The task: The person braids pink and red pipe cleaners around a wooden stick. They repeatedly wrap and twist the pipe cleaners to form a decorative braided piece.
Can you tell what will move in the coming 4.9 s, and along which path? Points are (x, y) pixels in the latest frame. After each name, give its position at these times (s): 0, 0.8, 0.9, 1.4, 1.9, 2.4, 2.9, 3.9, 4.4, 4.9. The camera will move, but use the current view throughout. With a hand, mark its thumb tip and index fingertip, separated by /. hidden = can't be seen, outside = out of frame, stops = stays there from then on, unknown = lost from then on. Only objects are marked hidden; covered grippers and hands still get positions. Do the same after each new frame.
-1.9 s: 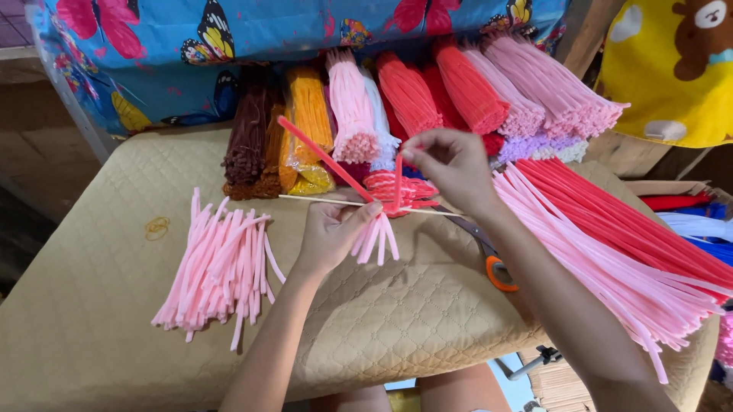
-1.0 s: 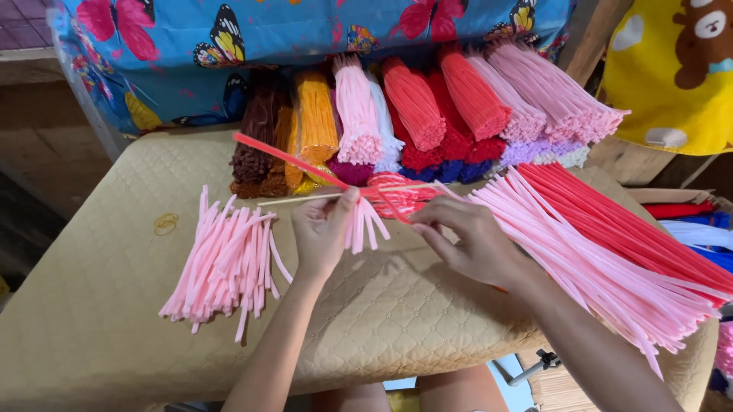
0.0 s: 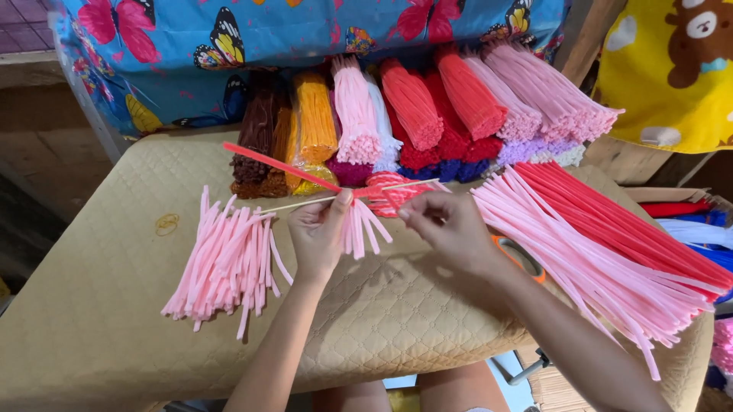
red and pink pipe cleaner petal: (359, 212) (371, 223) (373, 227) (378, 216) (389, 216) (398, 218) (394, 234) (395, 243) stops
thin wooden stick: (349, 196) (354, 212) (361, 213) (368, 201) (381, 203) (389, 202) (384, 215) (373, 243) stops
left hand: (346, 198)/(352, 201) (374, 213)/(374, 206) (374, 219)/(372, 220) (386, 219)/(371, 197) (350, 203)/(331, 175) (382, 240)/(378, 236) (380, 225)/(371, 226) (359, 214)/(364, 212) (361, 215)/(363, 214) (358, 221)/(357, 221)
right hand: (402, 216)/(402, 214) (406, 190)/(410, 200) (400, 205)/(397, 218) (384, 210)/(381, 205) (396, 207)/(396, 201) (404, 206)/(402, 201) (404, 230)/(398, 226) (400, 232)/(395, 231) stops

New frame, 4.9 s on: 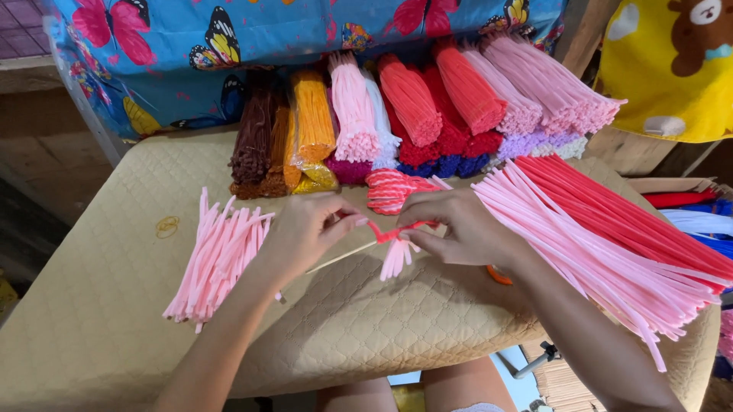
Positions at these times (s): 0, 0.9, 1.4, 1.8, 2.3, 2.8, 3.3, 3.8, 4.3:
red and pink pipe cleaner petal: (394, 244) (401, 236) (403, 232) (394, 223) (386, 231) (374, 238) (316, 245) (374, 242) (388, 237)
thin wooden stick: (369, 245) (379, 228) (383, 222) (373, 224) (361, 227) (401, 215) (406, 211) (408, 219) (408, 219)
left hand: (356, 220)/(355, 220) (368, 233)/(369, 231) (366, 234)/(373, 233) (365, 213)/(361, 216) (349, 224)/(348, 239) (369, 231)/(367, 232) (312, 239)/(315, 241) (376, 253)/(348, 193) (358, 230)/(357, 223)
right hand: (402, 231)/(395, 231) (408, 223)/(401, 223) (413, 218)/(408, 218) (410, 215)/(402, 213) (403, 218)/(403, 203) (408, 213)/(404, 214) (443, 204)/(440, 191) (383, 232)/(376, 227) (395, 231)/(391, 228)

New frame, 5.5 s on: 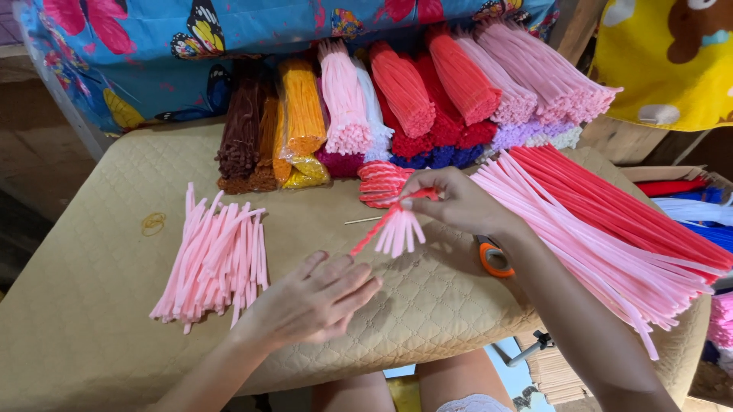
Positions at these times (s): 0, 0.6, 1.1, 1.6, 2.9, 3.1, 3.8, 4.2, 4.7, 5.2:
red and pink pipe cleaner petal: (396, 222) (366, 230) (361, 230) (358, 228) (380, 283) (380, 290) (374, 253) (338, 233) (339, 243) (333, 238)
left hand: (348, 309)/(376, 280) (364, 232)/(365, 217) (346, 218)/(349, 219) (353, 220)/(352, 216) (407, 287)/(412, 312) (406, 296)/(407, 320) (398, 262)/(419, 269) (360, 217)/(382, 184) (362, 224)/(372, 182) (349, 218)/(347, 180)
right hand: (401, 203)/(398, 207) (391, 203)/(391, 215) (395, 241)/(397, 240) (408, 235)/(405, 217) (398, 256)/(369, 251) (397, 263)/(382, 263) (381, 236)/(365, 219) (381, 230)/(379, 208) (378, 227)/(367, 225) (376, 226)/(359, 221)

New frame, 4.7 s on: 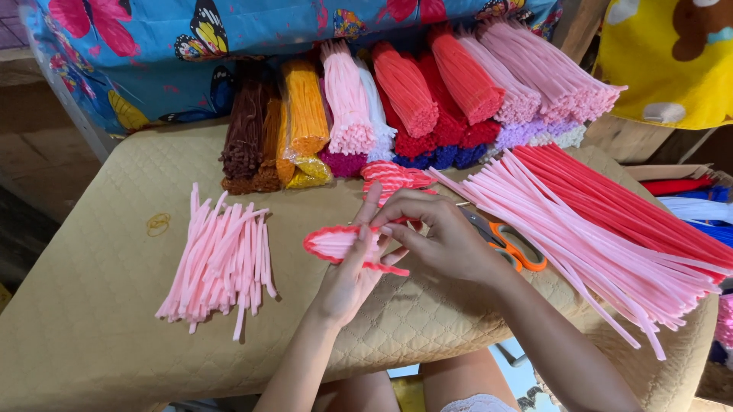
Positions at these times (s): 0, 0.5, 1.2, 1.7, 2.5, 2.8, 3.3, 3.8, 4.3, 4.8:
red and pink pipe cleaner petal: (344, 245) (338, 240) (333, 237) (333, 239) (357, 244) (358, 270) (365, 270) (345, 231) (346, 227) (383, 234)
left hand: (367, 226)/(376, 183) (354, 219)/(351, 181) (346, 216)/(341, 175) (351, 222)/(355, 180) (348, 223)/(370, 242) (376, 266)/(374, 274) (376, 272)/(371, 278) (355, 231)/(345, 242) (355, 224)/(348, 233) (374, 241)/(367, 249)
right hand: (382, 228)/(371, 227) (380, 228)/(364, 223) (366, 254)/(355, 214) (368, 238)/(366, 239) (392, 232)/(389, 232) (386, 250)/(384, 250) (405, 246)/(391, 246) (374, 251)/(374, 245) (379, 235)/(379, 238) (382, 245)/(379, 246)

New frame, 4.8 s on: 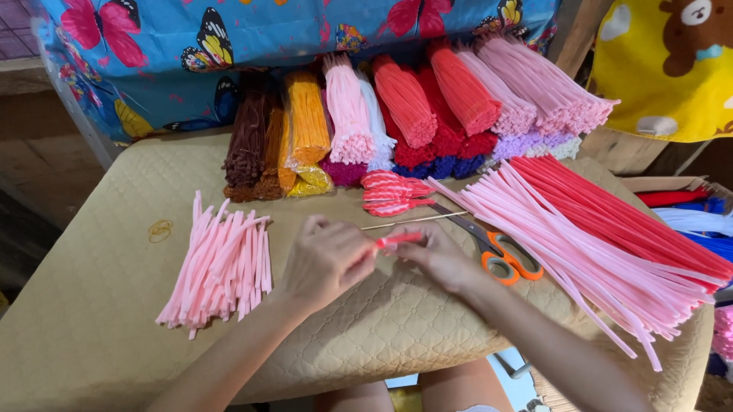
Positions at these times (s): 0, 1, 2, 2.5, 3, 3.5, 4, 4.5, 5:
red and pink pipe cleaner petal: (384, 243) (379, 261) (378, 189) (371, 184) (369, 186) (388, 180) stops
short pink pipe cleaner: hidden hidden hidden hidden hidden hidden (353, 180) (369, 177) (367, 189)
left hand: (375, 250)/(368, 257) (372, 268)/(365, 268) (398, 291)/(413, 255) unknown
right hand: (382, 254)/(379, 254) (379, 266)/(379, 265) (404, 201)/(401, 190) (393, 191)/(390, 177) (380, 204)/(377, 191) (374, 215)/(372, 203) (370, 190)/(358, 196) (374, 200)/(372, 202) (380, 203)/(377, 204)

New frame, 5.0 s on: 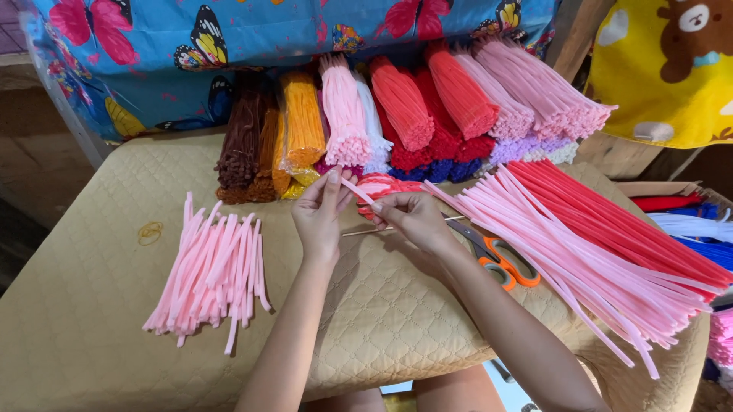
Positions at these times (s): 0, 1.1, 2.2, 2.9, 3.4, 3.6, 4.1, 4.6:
thin wooden stick: (401, 225) (401, 225) (401, 225) (401, 225) (401, 225) (401, 225) (401, 231) (446, 220)
short pink pipe cleaner: (361, 193) (364, 188) (362, 188) (360, 190) (348, 193) (344, 192) stops
left hand: (339, 173)/(340, 166) (322, 173)/(327, 170) (339, 177)/(339, 174) (344, 177)/(353, 171) (345, 180)/(361, 176) (344, 178)/(360, 171) stops
right hand: (375, 208)/(371, 208) (409, 186)/(403, 178) (372, 207)/(374, 187) (375, 206)/(371, 202) (372, 230)/(370, 221) (386, 238)/(383, 230) (420, 231)/(415, 223) (470, 247)/(474, 232)

